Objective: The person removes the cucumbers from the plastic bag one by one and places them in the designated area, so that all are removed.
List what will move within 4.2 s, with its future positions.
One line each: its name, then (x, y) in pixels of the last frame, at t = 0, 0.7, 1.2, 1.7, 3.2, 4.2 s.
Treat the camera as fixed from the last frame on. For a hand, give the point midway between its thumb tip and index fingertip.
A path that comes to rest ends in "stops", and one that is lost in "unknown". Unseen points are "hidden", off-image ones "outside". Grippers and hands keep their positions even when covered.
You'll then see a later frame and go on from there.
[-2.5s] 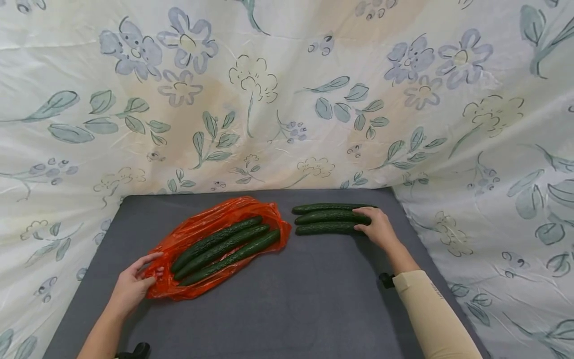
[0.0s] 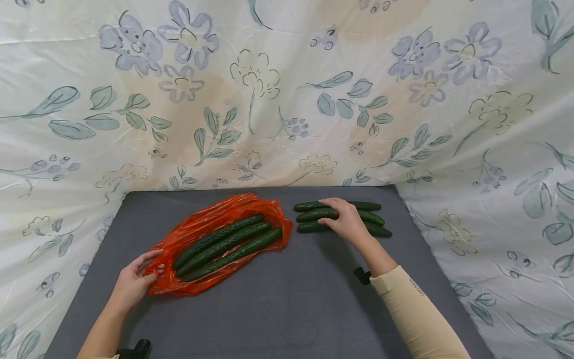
right hand: (321, 212) (312, 213) (304, 214) (296, 217) (264, 224) (249, 237)

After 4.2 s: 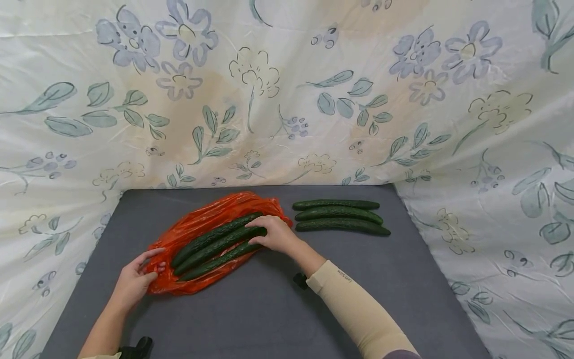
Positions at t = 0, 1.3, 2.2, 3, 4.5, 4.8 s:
green cucumber: (231, 255) (231, 256) (227, 256) (220, 249) (240, 239) (253, 233)
right hand: (248, 236) (252, 245) (252, 243) (249, 237) (276, 226) (287, 225)

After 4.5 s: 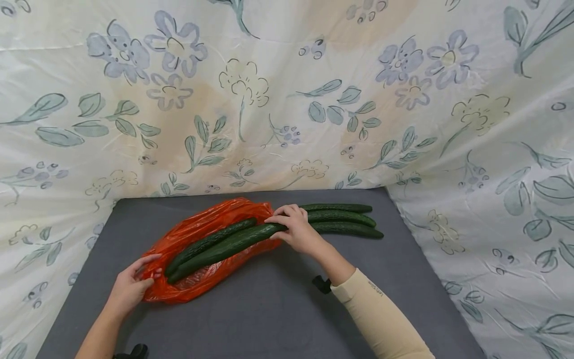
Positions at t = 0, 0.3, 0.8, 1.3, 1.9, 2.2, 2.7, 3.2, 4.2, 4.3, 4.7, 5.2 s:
green cucumber: (233, 245) (247, 239) (268, 235) (290, 234) (307, 230) (315, 232) (329, 234) (338, 238) stops
right hand: (269, 232) (280, 230) (299, 227) (318, 228) (334, 228) (341, 231) (356, 234) (364, 239) stops

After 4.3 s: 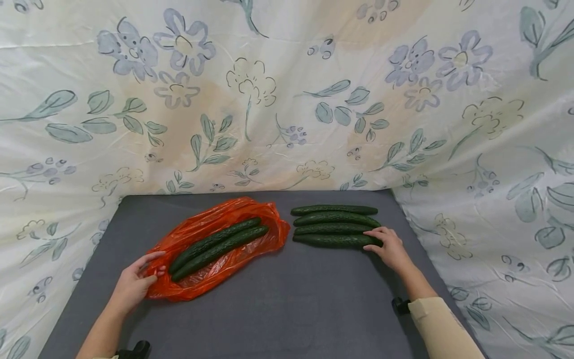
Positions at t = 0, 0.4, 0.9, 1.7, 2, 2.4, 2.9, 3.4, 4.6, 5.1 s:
right hand: (367, 242) (367, 243) (365, 240) (350, 224) (347, 223) (337, 220) (322, 216) (308, 217) (264, 222) (250, 226)

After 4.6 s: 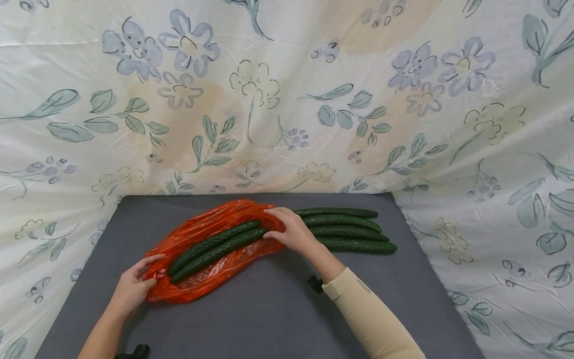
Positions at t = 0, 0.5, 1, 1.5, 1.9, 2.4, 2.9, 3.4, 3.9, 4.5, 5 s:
green cucumber: (218, 251) (218, 251) (218, 251) (218, 251) (218, 251) (219, 257) (219, 255) (220, 246) (245, 232) (294, 228) (329, 242)
right hand: (265, 224) (251, 228) (243, 231) (240, 233) (241, 239) (242, 245) (239, 244) (244, 239) (266, 228) (312, 226) (346, 241)

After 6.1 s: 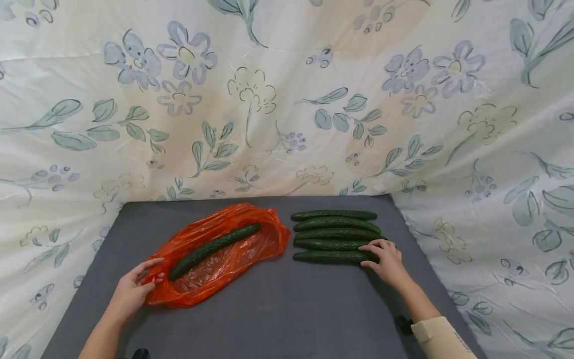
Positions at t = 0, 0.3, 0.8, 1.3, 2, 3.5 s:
right hand: (364, 257) (361, 255) (336, 238) (305, 232) (265, 229) (233, 237)

